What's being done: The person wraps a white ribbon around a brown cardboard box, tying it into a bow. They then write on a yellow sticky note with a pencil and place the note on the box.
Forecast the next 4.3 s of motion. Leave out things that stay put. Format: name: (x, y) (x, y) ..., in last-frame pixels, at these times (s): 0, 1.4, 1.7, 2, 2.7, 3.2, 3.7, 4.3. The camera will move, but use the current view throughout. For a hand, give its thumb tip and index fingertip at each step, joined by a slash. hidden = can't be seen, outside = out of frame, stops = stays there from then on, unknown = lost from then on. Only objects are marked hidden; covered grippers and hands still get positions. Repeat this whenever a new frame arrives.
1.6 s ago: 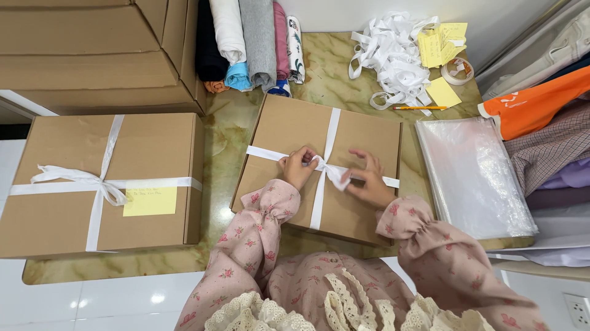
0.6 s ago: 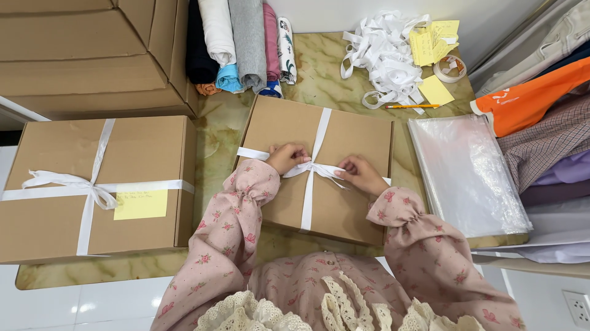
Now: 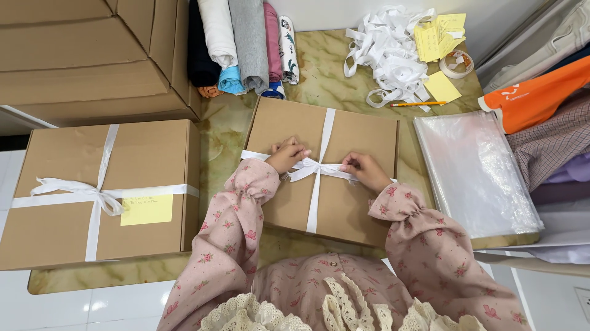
left hand: (309, 152)/(303, 159) (303, 145)/(296, 153) (305, 152)/(301, 154) (303, 151)/(301, 152) (297, 156)/(289, 149) (320, 169)/(319, 166) stops
right hand: (340, 168)/(341, 167) (358, 169)/(360, 180) (346, 172)/(349, 173) (352, 164)/(356, 168) (348, 166)/(357, 160) (324, 177)/(329, 176) (322, 176)/(327, 176) (320, 175)/(324, 174)

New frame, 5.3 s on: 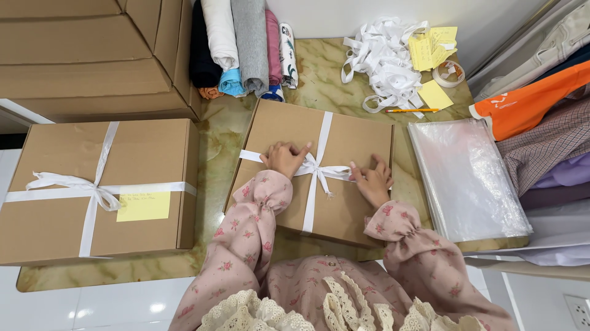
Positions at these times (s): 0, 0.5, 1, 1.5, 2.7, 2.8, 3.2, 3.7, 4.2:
left hand: (310, 146)/(298, 156) (306, 151)/(299, 155) (311, 148)/(304, 153) (308, 150)/(305, 155) (285, 146)/(287, 144) (301, 136)/(303, 135) (382, 119)/(377, 111) (386, 115)/(378, 114) (382, 113)/(376, 110)
right hand: (351, 165)/(350, 179) (349, 164)/(350, 170) (349, 161)/(351, 166) (340, 163)/(347, 169) (396, 149)/(384, 155) (407, 148)/(395, 154) (461, 146)/(452, 151) (428, 118)/(427, 108) (424, 112)/(425, 105)

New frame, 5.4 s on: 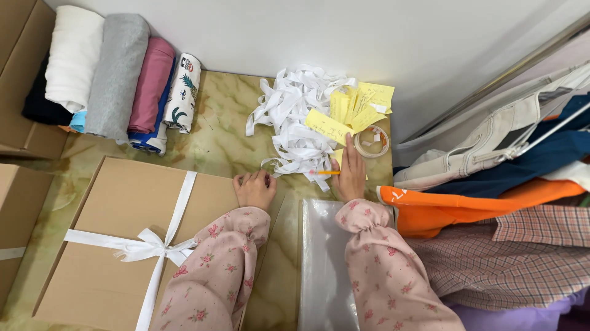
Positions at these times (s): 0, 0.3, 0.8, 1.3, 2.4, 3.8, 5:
yellow pencil: (334, 172) (333, 203) (377, 261) (380, 285) (359, 281) (370, 164) (402, 82)
narrow folded yellow note: (329, 127) (315, 157) (317, 227) (314, 253) (330, 264) (348, 151) (342, 88)
left hand: (268, 179)/(266, 180) (278, 176)/(272, 175) (285, 210)/(284, 191) (288, 230)/(288, 212) (304, 262)/(313, 247) (277, 163)/(272, 153) (279, 160)/(274, 157)
right hand: (334, 159)/(343, 145) (331, 181)/(334, 171) (365, 232)/(342, 227) (366, 245)/(342, 241) (334, 248)/(329, 252) (360, 162)/(360, 165) (387, 97)/(395, 96)

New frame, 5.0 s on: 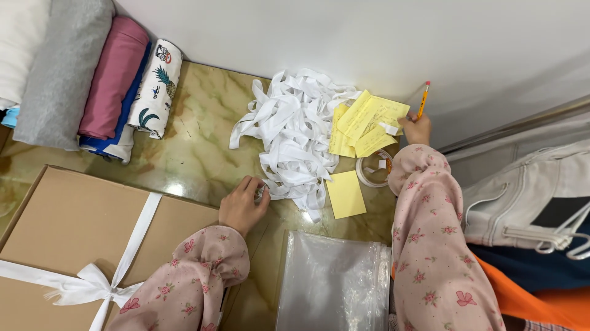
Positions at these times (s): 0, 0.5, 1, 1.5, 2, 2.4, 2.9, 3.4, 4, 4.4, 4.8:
yellow pencil: (421, 109) (415, 109) (369, 159) (408, 119) (417, 123) (427, 122) (428, 129) (383, 179) outside outside outside
yellow sticky note with handwriting: (388, 114) (388, 114) (388, 114) (379, 116) (375, 124) (376, 115) (391, 115) (410, 142) (326, 293) outside outside
left hand: (266, 192)/(261, 188) (262, 191)/(258, 188) (261, 192)/(257, 190) (263, 190)/(259, 189) (262, 191)/(259, 189) (261, 193)/(258, 192) (260, 192)/(257, 191) (260, 194)/(255, 193) (266, 252)/(284, 237) outside outside
right hand: (401, 119)/(409, 119) (393, 115)/(409, 122) (362, 159)/(369, 163) (392, 120)/(398, 116) (396, 118)/(410, 127) (407, 113)/(418, 124) (415, 115)/(424, 127) (396, 157)/(388, 157) (352, 305)/outside outside outside

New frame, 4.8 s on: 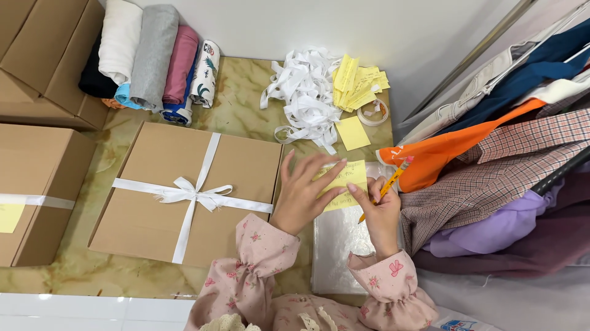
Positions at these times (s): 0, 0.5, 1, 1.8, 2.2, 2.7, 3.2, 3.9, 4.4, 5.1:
yellow pencil: (385, 189) (389, 192) (387, 189) (390, 194) (393, 195) (405, 199) (394, 201) (395, 195) (391, 193) (396, 198)
yellow sticky note with handwriting: (342, 185) (344, 192) (345, 192) (345, 194) (344, 195) (356, 194) (341, 206) (346, 200) (349, 199) (351, 207)
left hand: (344, 188)/(347, 165) (345, 199)/(346, 168) (343, 197)/(348, 176) (344, 201)/(344, 168) (347, 203)/(343, 172) (307, 185)/(334, 170) (325, 192)/(334, 187) (329, 197)/(342, 188) (326, 203)/(345, 201) (349, 207)/(349, 197)
right hand: (356, 186)/(379, 200) (359, 190)/(381, 204) (358, 185)/(380, 200) (359, 187)/(383, 204) (361, 189)/(385, 206) (374, 188)/(397, 208) (360, 195)/(384, 212) (363, 183)/(386, 204) (363, 182)/(385, 195) (359, 184)/(384, 199)

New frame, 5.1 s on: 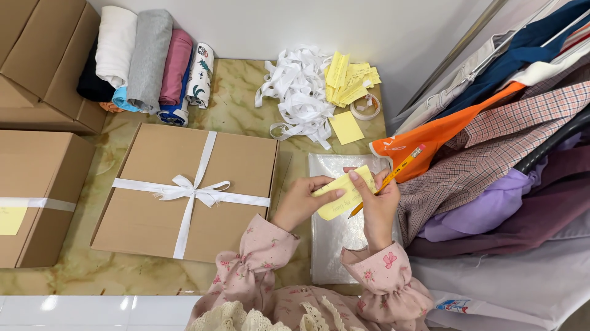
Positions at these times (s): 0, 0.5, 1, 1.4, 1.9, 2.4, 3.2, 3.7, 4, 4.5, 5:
yellow sticky note with handwriting: (345, 192) (338, 187) (335, 194) (344, 191) (337, 178) (334, 177) (331, 178) (330, 175) (327, 172) (333, 171) (334, 174)
left hand: (344, 194)/(343, 185) (318, 172)/(323, 177) (323, 181)/(326, 183) (321, 176)/(322, 177) (313, 167)/(317, 167) (310, 167)/(312, 171) (316, 170)/(311, 174) (314, 168)/(308, 172) (311, 166)/(303, 170) (320, 171)/(308, 174) (323, 172)/(311, 167)
right hand: (351, 170)/(375, 184) (355, 172)/(378, 186) (347, 176)/(373, 187) (367, 177)/(389, 187) (365, 170)/(380, 183) (362, 172)/(383, 186) (352, 171)/(374, 187) stops

